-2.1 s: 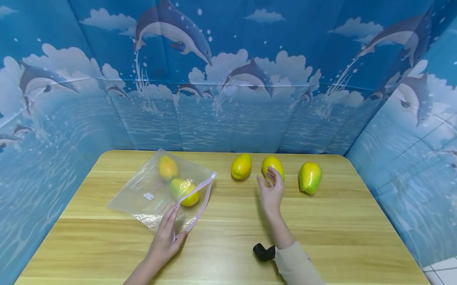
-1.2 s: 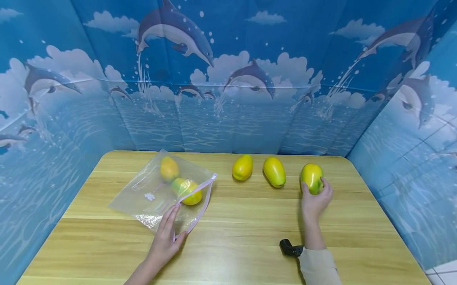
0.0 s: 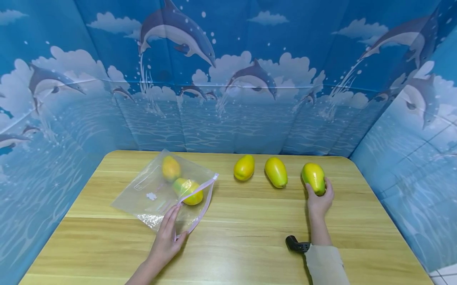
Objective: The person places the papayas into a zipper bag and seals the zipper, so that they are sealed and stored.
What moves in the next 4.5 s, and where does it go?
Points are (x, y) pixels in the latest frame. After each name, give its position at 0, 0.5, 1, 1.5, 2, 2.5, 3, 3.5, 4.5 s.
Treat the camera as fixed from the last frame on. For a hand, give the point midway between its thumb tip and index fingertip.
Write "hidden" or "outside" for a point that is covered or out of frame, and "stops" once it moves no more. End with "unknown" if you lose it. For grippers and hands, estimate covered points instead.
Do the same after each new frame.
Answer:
yellow-green papaya: (313, 178) (314, 174) (292, 166) (257, 178) (230, 193) (206, 209) (198, 213) (195, 213) (187, 205)
right hand: (324, 181) (326, 177) (305, 170) (272, 181) (244, 195) (221, 209) (211, 212) (205, 212) (198, 206)

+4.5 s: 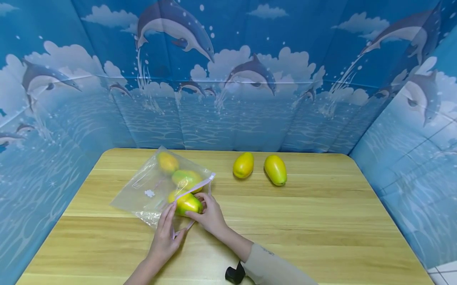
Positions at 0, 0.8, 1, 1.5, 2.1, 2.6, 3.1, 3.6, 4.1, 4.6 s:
yellow-green papaya: (186, 203) (181, 199) (179, 198) (175, 196) (174, 195) (172, 200) stops
right hand: (197, 205) (198, 204) (196, 203) (192, 201) (191, 201) (208, 194) (256, 170) (283, 171) (285, 172) (286, 174)

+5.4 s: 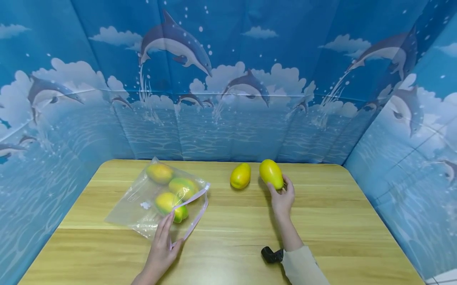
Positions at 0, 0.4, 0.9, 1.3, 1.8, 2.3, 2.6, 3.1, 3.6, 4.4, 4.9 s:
yellow papaya: (271, 174) (253, 179) (227, 198) (210, 213) (203, 223) (201, 219) (198, 216) (193, 212) (189, 210) (184, 211) (182, 213)
right hand: (282, 179) (265, 184) (240, 201) (224, 214) (216, 224) (213, 219) (211, 216) (206, 212) (201, 210) (197, 211) (197, 212)

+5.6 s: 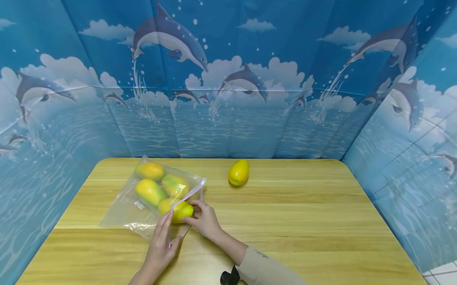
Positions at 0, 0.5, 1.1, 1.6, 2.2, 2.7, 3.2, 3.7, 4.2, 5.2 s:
right hand: (192, 211) (191, 208) (190, 206) (190, 206) (189, 208) (187, 209) (196, 205) (233, 178) (241, 174) (249, 173)

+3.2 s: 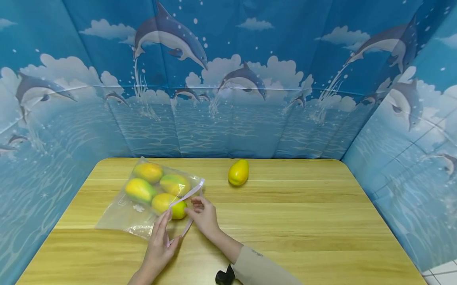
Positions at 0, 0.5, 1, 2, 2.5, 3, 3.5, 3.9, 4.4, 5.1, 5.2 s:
yellow papaya: (239, 173) (239, 173) (239, 172) (241, 172) (240, 172) (229, 181) (214, 199) (206, 209) (198, 210) (186, 214) (184, 214)
right hand: (196, 203) (233, 177) (240, 173) (248, 172) (249, 173) (241, 181) (229, 198) (221, 203) (213, 204) (200, 207) (199, 207)

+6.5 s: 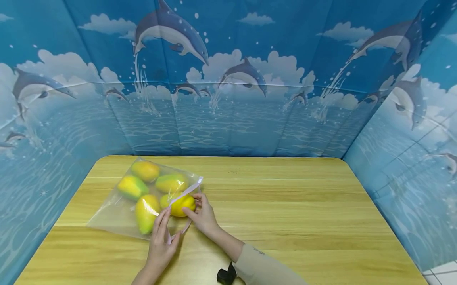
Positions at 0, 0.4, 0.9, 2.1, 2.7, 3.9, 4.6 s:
left hand: (182, 220) (183, 220) (183, 220) (183, 221) (183, 222) (190, 224) (186, 202)
right hand: (195, 202) (191, 205) (189, 206) (192, 202) (207, 174) stops

